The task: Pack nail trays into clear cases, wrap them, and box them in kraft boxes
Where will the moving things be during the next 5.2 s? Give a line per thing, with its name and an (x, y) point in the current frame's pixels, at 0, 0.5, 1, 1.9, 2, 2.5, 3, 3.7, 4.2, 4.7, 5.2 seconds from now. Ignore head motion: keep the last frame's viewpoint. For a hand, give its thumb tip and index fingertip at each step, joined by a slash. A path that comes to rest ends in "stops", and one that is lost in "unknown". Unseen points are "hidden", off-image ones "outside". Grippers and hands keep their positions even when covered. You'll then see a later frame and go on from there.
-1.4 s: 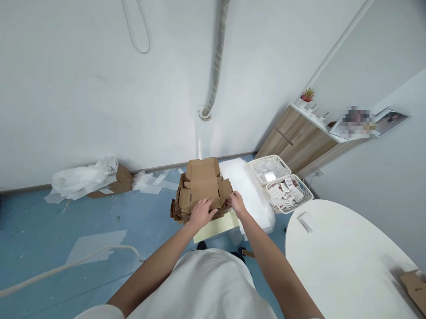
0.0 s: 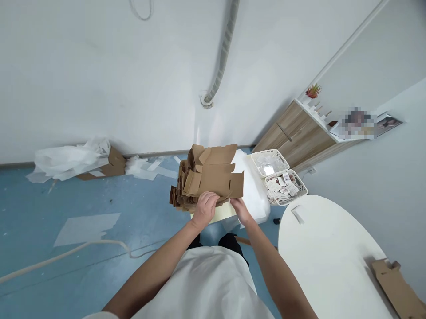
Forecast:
kraft cardboard mailer box: (215, 174) (222, 179) (268, 206) outside outside (356, 301) (351, 293) (351, 292) (343, 291) (335, 285) (338, 288)
left hand: (215, 199)/(221, 198) (226, 207)/(227, 201) (233, 206)/(227, 198) (306, 266)/(311, 256) (307, 266)/(312, 256) (313, 265)/(313, 251) (301, 277)/(307, 287) (301, 280)/(329, 279) (298, 282)/(322, 278) (293, 255)/(296, 250) (305, 266)/(305, 260)
right hand: (231, 198)/(229, 189) (243, 197)/(247, 184) (282, 228)/(289, 216) outside outside outside outside (345, 312)/(341, 301) (303, 300)/(326, 286) (303, 298)/(323, 287) (295, 295)/(322, 284)

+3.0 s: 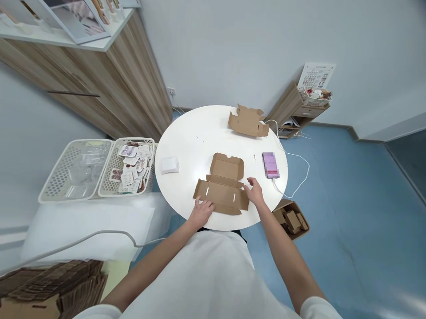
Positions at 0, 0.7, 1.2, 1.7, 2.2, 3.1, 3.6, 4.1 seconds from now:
kraft cardboard mailer box: (223, 186) (222, 185) (219, 191) (216, 193) stops
left hand: (208, 211)/(216, 208) (212, 208)/(219, 184) (211, 213)/(216, 189) (193, 207)/(193, 198) (202, 202)/(201, 196) (199, 206)/(199, 205) (205, 225)/(202, 193) (206, 223)/(204, 191)
right hand: (245, 186)/(248, 179) (238, 186)/(235, 180) (223, 214)/(222, 189) (223, 212)/(223, 190) (218, 220)/(221, 190) (219, 223)/(219, 192) (219, 223)/(218, 194) unknown

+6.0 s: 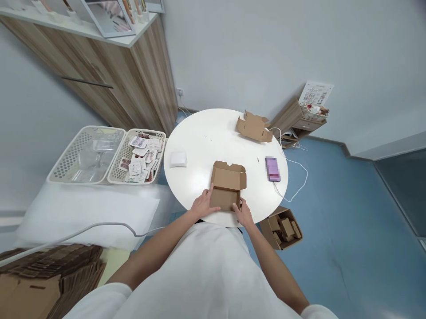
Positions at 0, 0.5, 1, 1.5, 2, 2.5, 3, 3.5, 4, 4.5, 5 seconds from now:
kraft cardboard mailer box: (227, 187) (231, 179) (233, 177) (233, 177) (233, 177) (233, 177) (233, 177) (233, 177) (233, 177) (233, 171) (231, 181)
white foam-wrapped case: (178, 159) (178, 159) (178, 159) (178, 159) (176, 158) (185, 164) (239, 184) (240, 192) (243, 185) stops
left hand: (219, 209)/(212, 186) (218, 200)/(215, 190) (204, 199)/(197, 192) (174, 168)/(165, 164) (173, 165)/(172, 160) (180, 172)/(179, 170) (228, 192)/(227, 186) (228, 200)/(228, 194) (216, 174)/(213, 174) (220, 167)/(224, 165) (215, 175)/(218, 172)
right hand: (235, 204)/(240, 198) (239, 202)/(242, 195) (241, 201)/(250, 191) (192, 168)/(195, 166) (186, 161)/(187, 160) (194, 168)/(196, 167) (240, 188)/(240, 185) (237, 194)/(233, 190) (254, 178)/(252, 177) (249, 165)/(244, 163) (249, 185)/(244, 173)

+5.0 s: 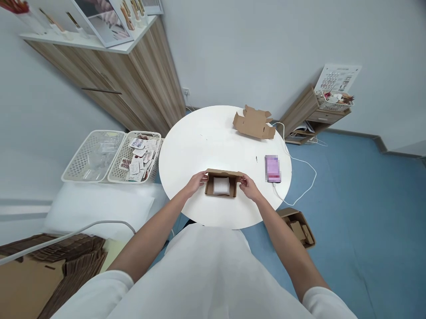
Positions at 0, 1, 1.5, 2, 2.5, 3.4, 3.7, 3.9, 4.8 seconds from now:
kraft cardboard mailer box: (222, 182) (221, 189) (217, 188) (212, 189) (213, 190) (215, 190) (218, 194) (218, 195) (263, 203)
left hand: (204, 175)/(209, 172) (205, 194)/(203, 187) (204, 199)/(204, 185) (199, 187)/(201, 183) (202, 188)/(204, 178) (200, 197)/(203, 190) (207, 200)/(203, 192) (208, 198)/(203, 191) (251, 207)/(249, 195)
right hand: (241, 187)/(237, 173) (238, 199)/(238, 191) (230, 204)/(232, 189) (228, 186)/(229, 197) (229, 192)/(229, 186) (227, 205)/(230, 193) (228, 206)/(237, 197) (232, 202)/(239, 196) (274, 221)/(277, 215)

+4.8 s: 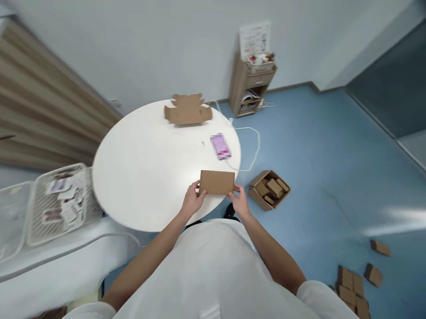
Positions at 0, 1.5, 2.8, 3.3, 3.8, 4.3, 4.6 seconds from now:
white tray of brown press-on nails: hidden hidden hidden (61, 224) (67, 212) (59, 219) (59, 218)
left hand: (205, 192)/(201, 181) (248, 192)/(244, 187) (77, 250)/(79, 246) (55, 222)/(52, 218) (70, 217)/(69, 210) (51, 223)/(52, 215) (43, 228)/(53, 223)
right hand: (231, 193)/(233, 186) (268, 190)/(267, 186) (97, 224)/(100, 221) (63, 222)/(65, 218) (75, 214)/(76, 208) (59, 211)/(58, 209) (71, 215)/(64, 220)

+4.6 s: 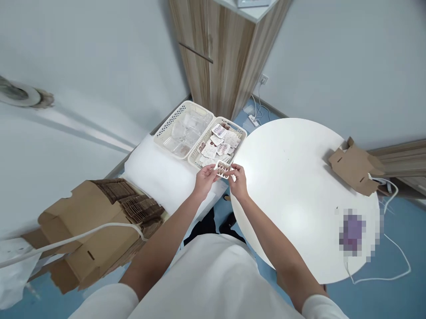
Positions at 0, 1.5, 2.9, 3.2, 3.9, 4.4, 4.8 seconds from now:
white tray of brown press-on nails: (224, 170) (299, 252) (315, 242) (309, 238) (252, 187) (247, 181) (248, 176)
left hand: (218, 171)/(216, 166) (292, 239)/(289, 232) (300, 245)/(306, 227) (294, 242)/(301, 223) (242, 191)/(246, 178) (238, 190)/(241, 176) (239, 187)/(242, 173)
right hand: (230, 175)/(226, 174) (309, 254)/(302, 248) (310, 252)/(314, 233) (304, 246)/(307, 228) (252, 196)/(256, 182) (247, 194)/(256, 181) (244, 191)/(253, 179)

